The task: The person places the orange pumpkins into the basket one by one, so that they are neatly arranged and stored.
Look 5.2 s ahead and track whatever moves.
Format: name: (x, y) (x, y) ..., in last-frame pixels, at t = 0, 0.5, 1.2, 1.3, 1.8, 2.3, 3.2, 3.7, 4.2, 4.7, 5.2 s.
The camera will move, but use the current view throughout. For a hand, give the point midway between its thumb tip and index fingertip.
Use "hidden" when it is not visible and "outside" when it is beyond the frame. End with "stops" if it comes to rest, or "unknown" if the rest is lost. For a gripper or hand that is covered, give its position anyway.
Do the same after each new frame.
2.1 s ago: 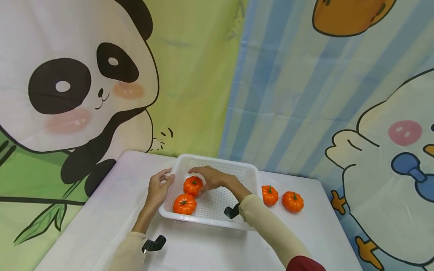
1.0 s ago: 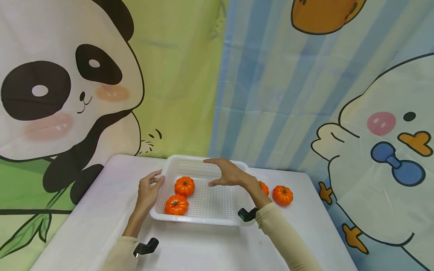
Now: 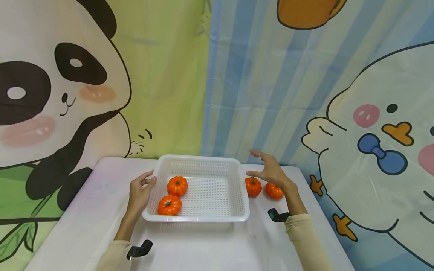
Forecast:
right hand: (247, 163) (265, 171) (274, 183) (274, 184) (273, 188) (274, 188) (275, 187) (274, 186) (274, 185) stops

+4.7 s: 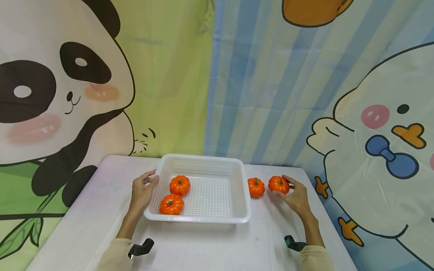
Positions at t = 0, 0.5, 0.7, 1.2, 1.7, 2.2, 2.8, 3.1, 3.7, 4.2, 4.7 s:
orange pumpkin: (279, 185) (279, 185) (279, 184) (279, 184) (277, 182) (274, 180) (272, 178) (270, 177) (265, 175) (256, 175) (244, 176)
right hand: (278, 185) (278, 183) (278, 183) (277, 183) (275, 182) (273, 180) (270, 178) (269, 176) (263, 174) (254, 175) (242, 175)

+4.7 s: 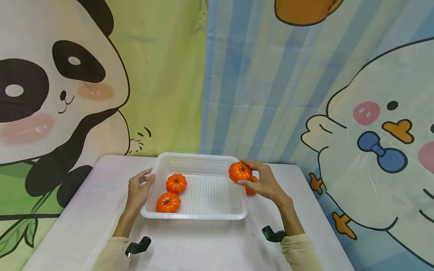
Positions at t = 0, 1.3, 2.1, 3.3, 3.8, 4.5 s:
orange pumpkin: (240, 173) (203, 186) (196, 198) (192, 203) stops
right hand: (238, 173) (199, 186) (192, 200) (187, 206) stops

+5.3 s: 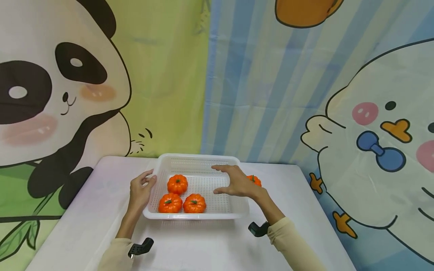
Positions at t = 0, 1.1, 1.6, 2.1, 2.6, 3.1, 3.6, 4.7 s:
orange pumpkin: (254, 183) (254, 183) (254, 183) (254, 183) (252, 185) (252, 184) (252, 184) (256, 174)
right hand: (211, 181) (251, 170) (251, 177) (250, 181) (250, 183) (250, 184) (249, 184) (255, 175)

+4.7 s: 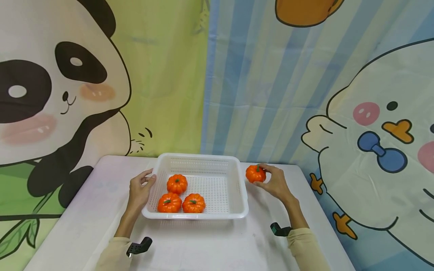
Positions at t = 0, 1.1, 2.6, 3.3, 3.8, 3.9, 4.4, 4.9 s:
orange pumpkin: (256, 175) (248, 167) (224, 169) (212, 171) (206, 172) (205, 173) (201, 179) (200, 180)
right hand: (255, 175) (248, 168) (223, 171) (211, 172) (204, 174) (203, 175) (198, 181) (197, 181)

